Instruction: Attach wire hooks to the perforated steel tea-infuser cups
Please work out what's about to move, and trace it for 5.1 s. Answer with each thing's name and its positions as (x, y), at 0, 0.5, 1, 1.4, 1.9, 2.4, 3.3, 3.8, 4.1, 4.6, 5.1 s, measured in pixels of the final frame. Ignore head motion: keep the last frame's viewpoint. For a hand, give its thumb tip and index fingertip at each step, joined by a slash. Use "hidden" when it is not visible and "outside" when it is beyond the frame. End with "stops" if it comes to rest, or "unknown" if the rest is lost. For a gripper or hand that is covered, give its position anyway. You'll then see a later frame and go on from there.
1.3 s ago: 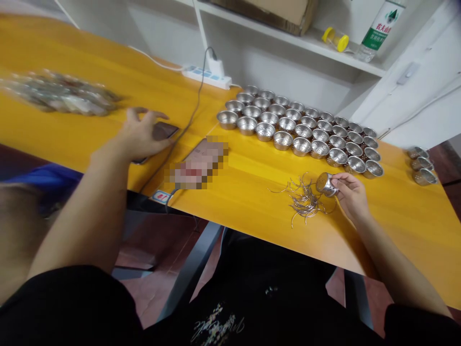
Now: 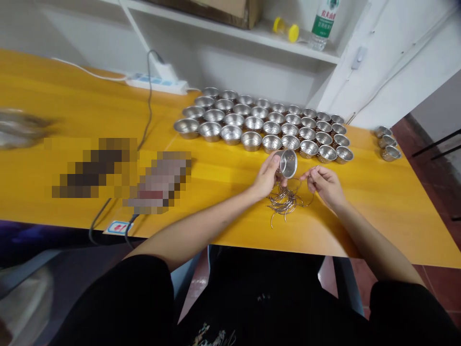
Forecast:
perforated steel infuser cup: (287, 163) (291, 174) (290, 172) (291, 170) (291, 170) (295, 168) (296, 172) stops
left hand: (281, 154)/(290, 156) (294, 172)/(297, 163) (293, 173)/(295, 158) (294, 174)/(294, 156) (295, 174)/(294, 156) (297, 180)/(294, 156) (300, 188)/(301, 157) (299, 188)/(300, 161) stops
right hand: (311, 171)/(308, 178) (306, 184)/(307, 196) (311, 175)/(308, 182) (309, 175)/(308, 177) (302, 182)/(300, 182) (302, 177)/(299, 178) (310, 176)/(302, 174) (313, 173)/(304, 171) (315, 176)/(305, 171) stops

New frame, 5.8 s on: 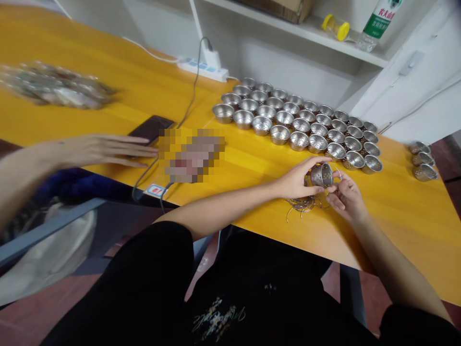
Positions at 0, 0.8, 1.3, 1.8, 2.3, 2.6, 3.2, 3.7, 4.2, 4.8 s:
left hand: (321, 191)/(333, 162) (320, 190)/(333, 161) (320, 190)/(333, 162) (320, 189)/(331, 160) (319, 189)/(331, 160) (319, 190)/(332, 161) (320, 192)/(334, 165) (325, 197)/(328, 173) stops
right hand: (341, 180)/(333, 179) (341, 182)/(332, 179) (341, 182)/(333, 178) (344, 179)/(333, 177) (344, 178)/(333, 176) (343, 179)/(334, 176) (343, 181)/(334, 180) (334, 185)/(332, 186) (328, 188)/(330, 185) (324, 188)/(329, 186)

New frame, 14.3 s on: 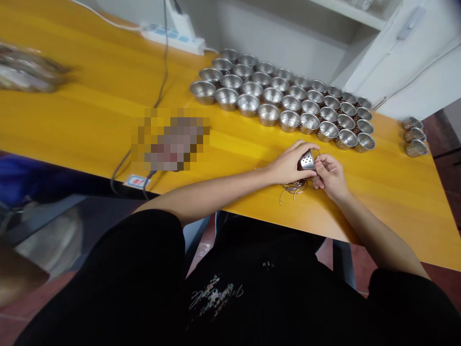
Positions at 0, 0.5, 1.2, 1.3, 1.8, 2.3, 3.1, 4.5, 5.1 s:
perforated steel infuser cup: (306, 161) (307, 161) (307, 159) (307, 160) (313, 153) (314, 153) (314, 154) (312, 154) (309, 154)
left hand: (311, 174)/(320, 151) (311, 173)/(320, 150) (309, 172)/(321, 150) (309, 171)/(321, 150) (308, 164)/(328, 139) (309, 166)/(324, 130) (307, 165)/(326, 142) (306, 166)/(320, 145) (308, 169)/(319, 143)

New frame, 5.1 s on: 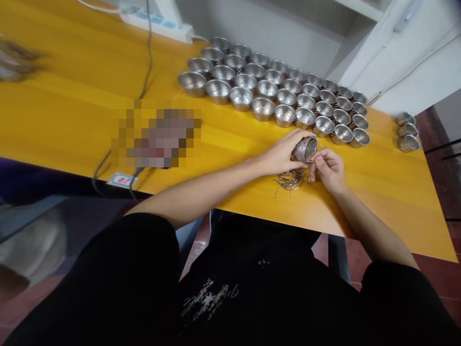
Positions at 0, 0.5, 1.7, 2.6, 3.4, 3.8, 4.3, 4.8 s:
perforated steel infuser cup: (305, 150) (303, 156) (305, 153) (308, 162) (298, 142) (299, 144) (301, 150) (304, 153)
curved wire hook: (313, 153) (312, 156) (318, 148) (325, 204) (325, 204) (325, 204) (321, 203) (331, 189)
left hand: (303, 165)/(315, 139) (306, 176)/(319, 142) (308, 170)/(318, 142) (314, 177)/(320, 154) (302, 159)/(307, 127) (306, 162)/(308, 128) (306, 168)/(312, 135) (307, 171)/(315, 139)
right hand: (316, 157)/(314, 161) (314, 165)/(310, 163) (312, 160)/(313, 163) (321, 149)/(317, 156) (328, 151)/(322, 156) (318, 162)/(322, 159) (332, 208)/(322, 201) (335, 199)/(331, 188)

